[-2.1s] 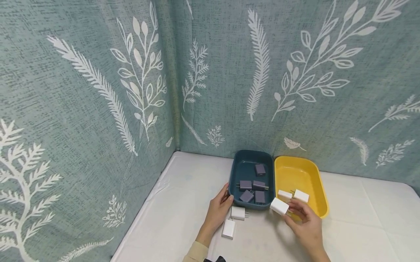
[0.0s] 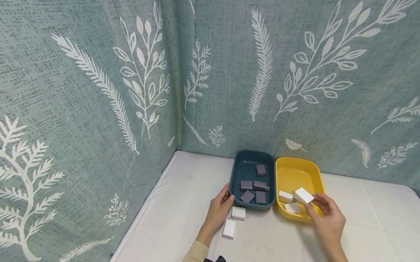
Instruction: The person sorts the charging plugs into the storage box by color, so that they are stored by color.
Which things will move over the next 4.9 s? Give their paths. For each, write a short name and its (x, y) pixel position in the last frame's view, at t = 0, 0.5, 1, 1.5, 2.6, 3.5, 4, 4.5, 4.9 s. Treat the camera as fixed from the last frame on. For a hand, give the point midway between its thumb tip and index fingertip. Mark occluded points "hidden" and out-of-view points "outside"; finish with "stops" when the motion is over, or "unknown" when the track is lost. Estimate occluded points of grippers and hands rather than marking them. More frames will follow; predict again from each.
white charging plug: (304, 196) (310, 195) (314, 191) (315, 189) (308, 191) stops
right hand: (299, 196) (306, 194) (309, 192) (308, 189) (311, 185) (307, 187) (305, 189) (294, 191) (289, 193)

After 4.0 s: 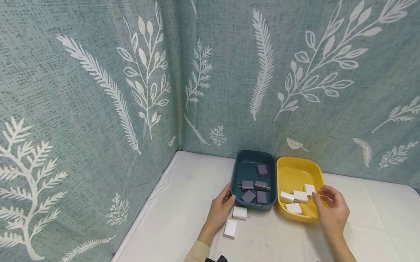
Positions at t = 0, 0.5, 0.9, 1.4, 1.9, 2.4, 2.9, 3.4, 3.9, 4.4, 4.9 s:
right hand: (307, 187) (296, 190) (290, 192) (282, 198) (271, 201) (261, 207) (251, 214) (245, 216) (240, 216) (237, 215) (235, 214)

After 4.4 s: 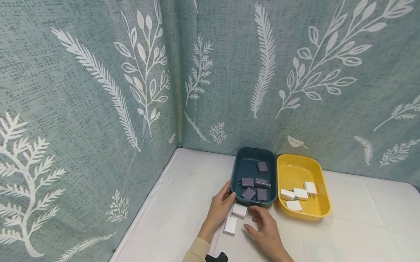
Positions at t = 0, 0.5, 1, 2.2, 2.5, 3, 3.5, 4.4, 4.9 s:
white charging plug: (240, 211) (239, 211) (240, 211) (241, 212) (242, 213) (242, 212) (242, 213) (245, 215) (250, 215)
right hand: (237, 213) (235, 211) (234, 208) (237, 209) (237, 210) (236, 212) (239, 211) (241, 214) (246, 215)

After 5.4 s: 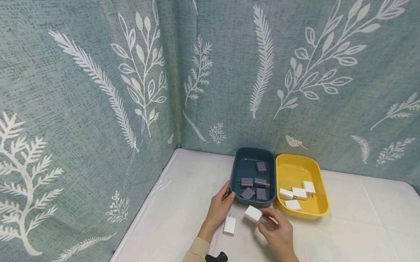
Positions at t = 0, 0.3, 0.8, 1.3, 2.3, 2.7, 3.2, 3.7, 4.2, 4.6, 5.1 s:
white charging plug: (253, 214) (259, 211) (263, 210) (269, 209) (284, 204) (291, 202) (297, 201) (303, 200) (309, 198) (314, 198) (310, 205)
right hand: (249, 214) (254, 211) (258, 210) (264, 209) (280, 204) (287, 202) (292, 201) (298, 200) (304, 199) (308, 199) (309, 196)

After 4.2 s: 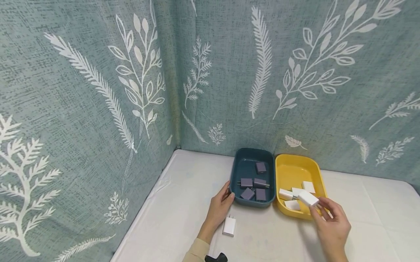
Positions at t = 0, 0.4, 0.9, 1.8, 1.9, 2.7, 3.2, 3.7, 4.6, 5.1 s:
right hand: (304, 199) (308, 200) (309, 197) (311, 199) (311, 199) (303, 201) (298, 204) (294, 207) (272, 210) (259, 213)

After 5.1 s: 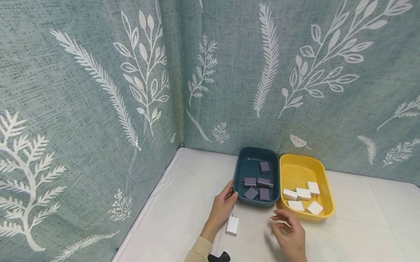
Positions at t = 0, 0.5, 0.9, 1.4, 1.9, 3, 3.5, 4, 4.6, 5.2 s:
right hand: (262, 213) (252, 215) (246, 215) (237, 216) (231, 217) (226, 219) (227, 219) (228, 219) (229, 218) (233, 217)

